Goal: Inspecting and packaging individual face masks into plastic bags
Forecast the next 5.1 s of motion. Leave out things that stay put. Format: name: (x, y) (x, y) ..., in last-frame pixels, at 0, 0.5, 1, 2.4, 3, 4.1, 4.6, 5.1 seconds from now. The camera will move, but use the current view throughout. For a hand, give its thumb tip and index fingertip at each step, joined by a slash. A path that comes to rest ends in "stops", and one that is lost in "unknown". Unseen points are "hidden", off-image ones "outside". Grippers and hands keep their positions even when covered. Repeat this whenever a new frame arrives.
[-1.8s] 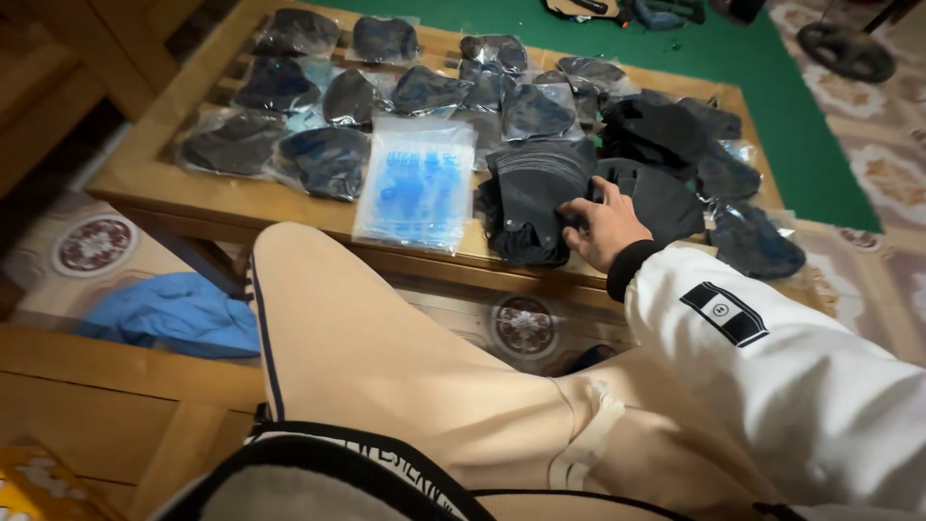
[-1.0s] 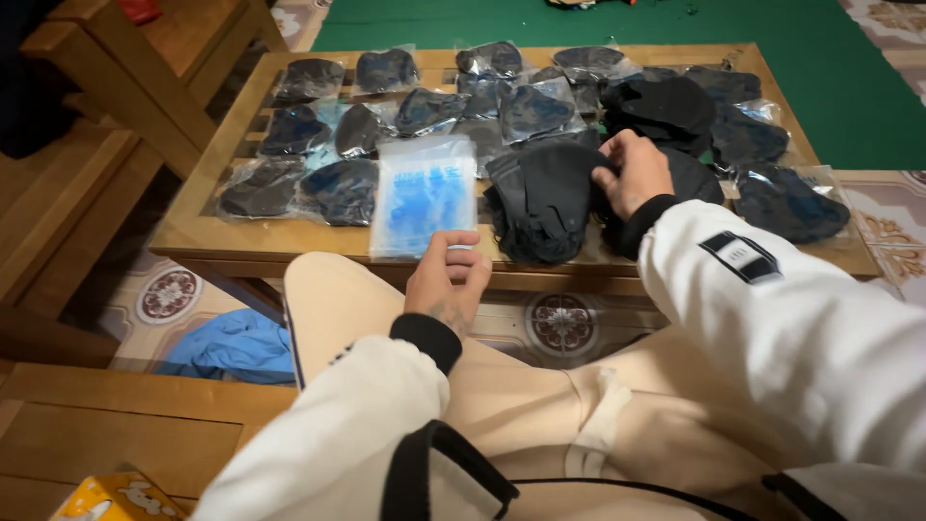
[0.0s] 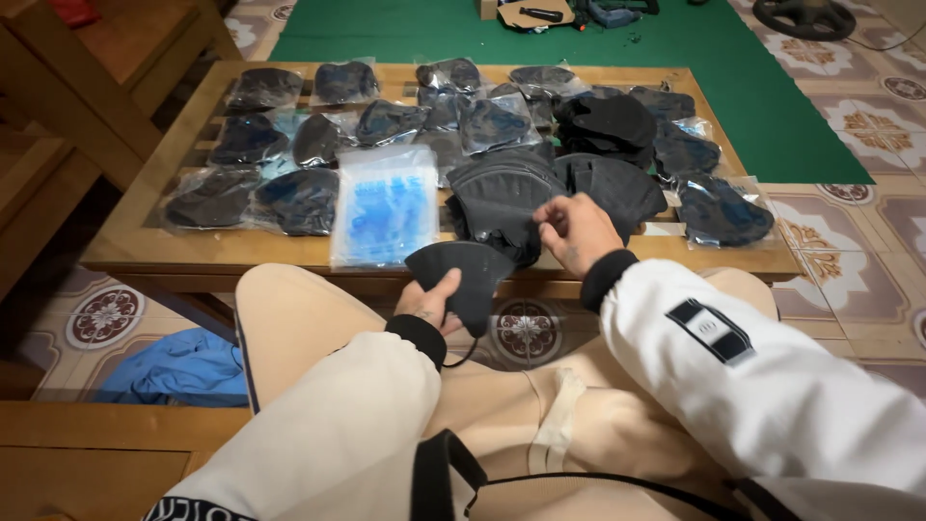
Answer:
bunch of black face masks: (466, 279) (467, 276) (465, 277) (491, 290) (489, 291) (465, 283) (454, 273) (473, 289)
black face mask: (503, 195) (503, 195) (498, 200) (491, 287) (489, 289) (465, 283) (454, 273) hidden
black face mask: hidden hidden hidden (506, 192) (506, 192) (502, 200) (552, 202) (476, 286)
left hand: (462, 264)/(438, 276) (468, 260)/(442, 271) (460, 266)/(445, 272) (477, 242)/(460, 274) (442, 231)/(472, 229) (448, 260)/(442, 277) (439, 253)/(427, 271) (428, 232)/(458, 256)
right hand: (542, 230)/(541, 222) (522, 228)/(518, 203) (546, 187)/(548, 169) (528, 263)/(524, 265) (514, 262)/(509, 270) (547, 187)/(552, 172) (597, 193)/(595, 187) (521, 265)/(520, 252)

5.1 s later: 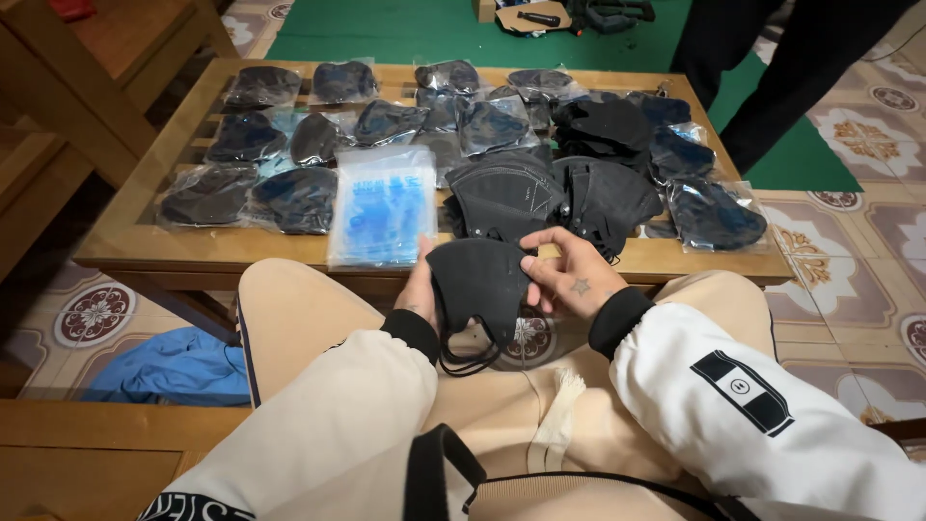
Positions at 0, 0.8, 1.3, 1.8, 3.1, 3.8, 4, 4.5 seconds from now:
black face mask: (503, 194) (503, 194) (503, 194) (503, 194) (490, 284) (483, 284) (485, 286) (489, 290)
left hand: (433, 229)/(461, 254) (441, 230)/(458, 219) (474, 251)/(463, 265) (451, 263)/(437, 277) (461, 255)/(446, 268) (455, 239)/(443, 271) (487, 228)/(473, 264) (430, 237)/(457, 227)
right hand: (523, 264)/(522, 252) (522, 266)/(521, 277) (509, 256)/(507, 267) (529, 225)/(530, 209) (543, 267)/(535, 263) (530, 268)/(527, 270) (520, 266)/(515, 266) (519, 262)/(513, 271)

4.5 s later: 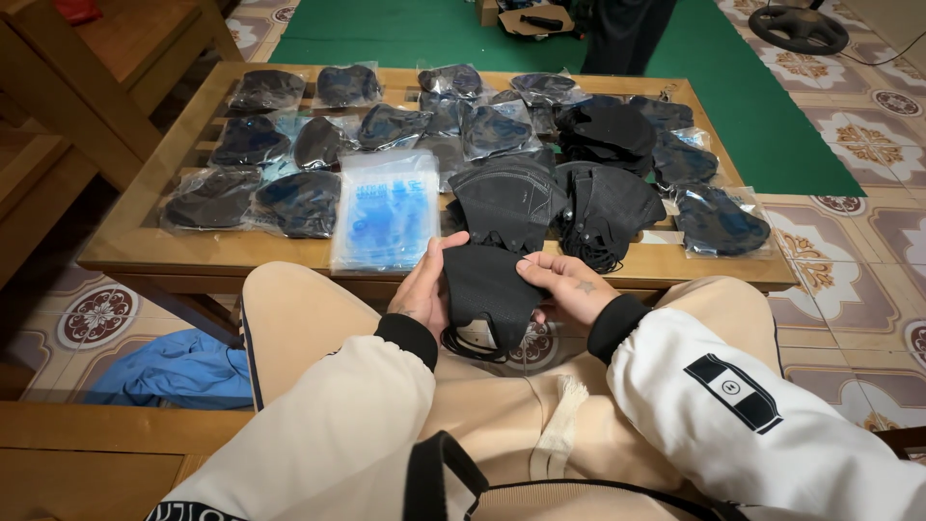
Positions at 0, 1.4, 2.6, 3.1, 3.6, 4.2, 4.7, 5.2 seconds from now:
bunch of black face masks: (488, 292) (468, 286) (476, 288) (484, 291) (467, 284) (465, 283) (465, 282) (455, 272)
black face mask: (488, 292) (468, 286) hidden hidden hidden hidden hidden hidden
black face mask: (508, 200) (502, 202) (476, 289) (484, 291) (467, 284) (464, 284) (464, 282) (455, 271)
black face mask: hidden hidden (504, 198) (504, 198) (504, 198) (504, 198) (499, 199) (549, 219)
left hand: (428, 240)/(456, 229) (447, 267)/(432, 281) (457, 245)/(445, 274) (429, 240)/(456, 229) (452, 264)/(437, 279) (442, 264)/(424, 279) (440, 267)/(424, 280) (440, 251)/(419, 269)
right hand: (518, 265)/(511, 274) (548, 194)/(553, 180) (515, 266)/(515, 275) (510, 265)/(510, 279) (508, 256)/(508, 261) (528, 228)/(528, 210) (527, 214)/(532, 201) (592, 216)/(588, 209)

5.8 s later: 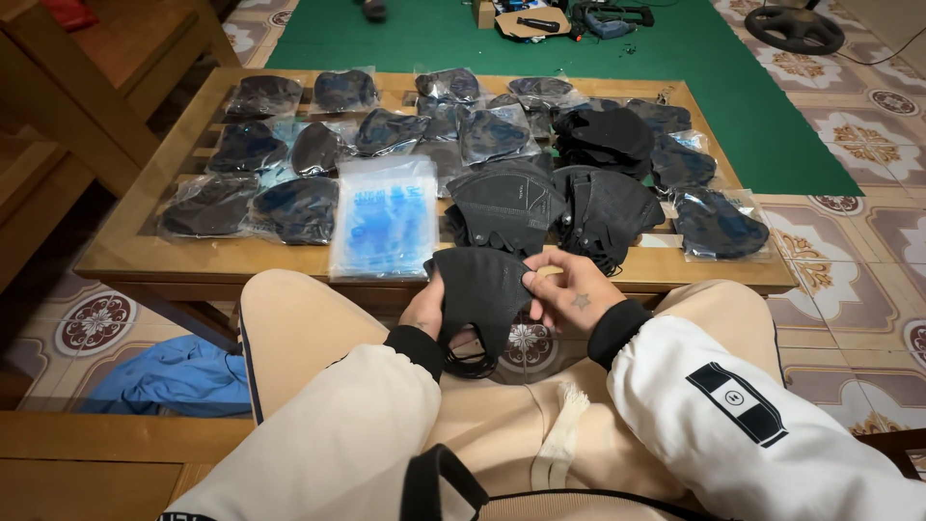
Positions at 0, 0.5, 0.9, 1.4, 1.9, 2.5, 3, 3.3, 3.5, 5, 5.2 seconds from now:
bunch of black face masks: (476, 294) (484, 297) (484, 297) (459, 289) (462, 285) (451, 273) (469, 286) (475, 291) (479, 294) (460, 287) (461, 287)
black face mask: (482, 292) (484, 297) (484, 297) (458, 289) (460, 284) (449, 274) hidden hidden hidden hidden hidden
black face mask: (505, 204) (505, 204) (505, 204) (505, 204) (505, 204) (545, 213) (471, 285) (471, 293) (475, 296) (455, 289) (457, 289)
left hand: (435, 229)/(449, 259) (440, 246)/(464, 260) (428, 249)/(458, 238) (440, 267)/(431, 282) (434, 265)/(427, 278) (425, 257)/(419, 272) (449, 250)/(433, 270) (462, 248)/(443, 275) (452, 243)/(456, 256) (436, 267)/(424, 280) (434, 268)/(425, 282)
right hand: (523, 280)/(524, 273) (515, 277)/(512, 285) (512, 275)/(508, 291) (517, 239)/(519, 235) (515, 228)/(519, 207) (587, 204)/(583, 196) (518, 269)/(520, 258) (515, 266)/(517, 272) (509, 272)/(510, 282) (506, 229)/(512, 208) (508, 228)/(514, 209)

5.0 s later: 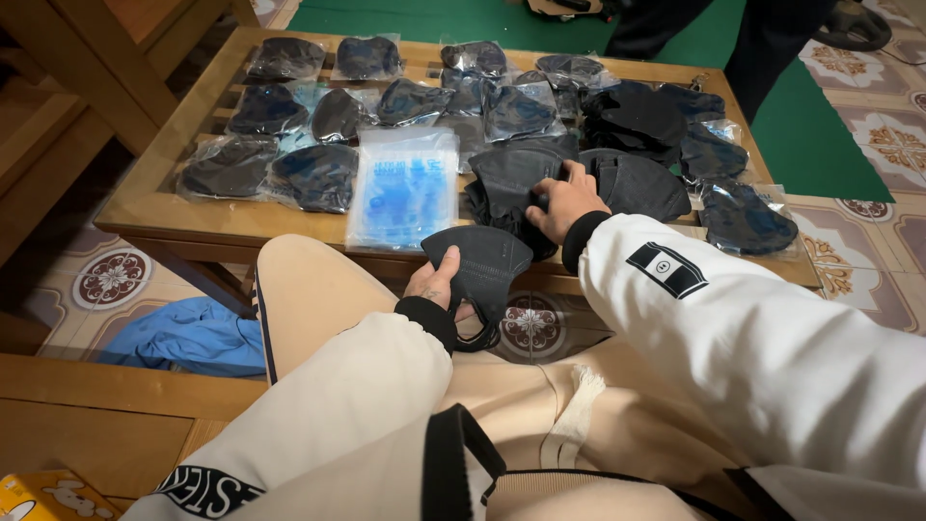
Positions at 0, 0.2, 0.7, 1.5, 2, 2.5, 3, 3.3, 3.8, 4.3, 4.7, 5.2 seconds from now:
bunch of black face masks: (482, 266) (483, 267) (478, 256) (497, 271) (508, 275) (505, 276) (487, 274) (488, 272) (487, 270) (476, 253) (499, 270) (509, 275)
black face mask: (518, 181) (518, 181) (553, 177) (509, 267) (515, 272) (511, 273) (489, 273) (490, 270) (489, 267) (482, 252) hidden hidden
black face mask: hidden hidden hidden (533, 180) (533, 180) (533, 180) (533, 180) (533, 180) (526, 180) (585, 230) (512, 270) (519, 276)
left hand: (459, 245)/(445, 257) (458, 245)/(445, 259) (448, 239)/(438, 253) (482, 235)/(480, 253) (495, 216)/(496, 237) (455, 224)/(488, 219) (454, 259)/(443, 267) (452, 258)/(443, 265) (451, 255)/(443, 263) (454, 239)/(441, 249) (480, 247)/(467, 249) (487, 229)/(470, 257)
right hand: (530, 211)/(538, 190) (533, 210)/(540, 191) (601, 169)/(597, 151) (555, 251)/(562, 248) (539, 259)/(538, 258) (538, 259)/(532, 273) (551, 228)/(554, 218) (541, 208)/(542, 188) (557, 180)/(562, 167) (624, 214)/(621, 203) (551, 252)/(557, 248) (551, 254)/(559, 250)

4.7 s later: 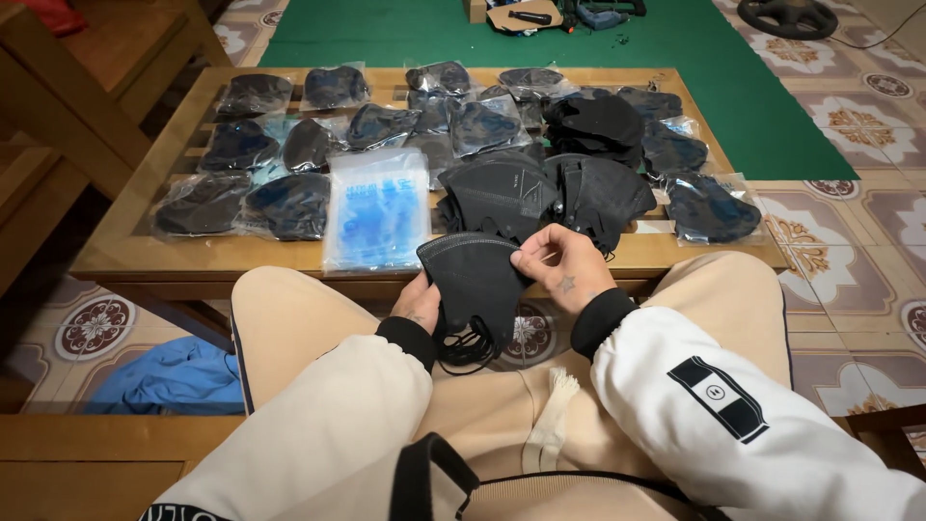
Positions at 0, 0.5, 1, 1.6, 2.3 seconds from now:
black face mask: (473, 281) (478, 286) (473, 285) (474, 284) (453, 277)
left hand: (447, 261)/(438, 264) (447, 243)/(439, 272) (418, 240)/(441, 226) (439, 245)/(458, 246) (442, 262)/(427, 274)
right hand: (516, 259)/(522, 255) (517, 262)/(526, 257) (510, 262)/(503, 274) (509, 249)/(501, 263) (507, 218)/(508, 202)

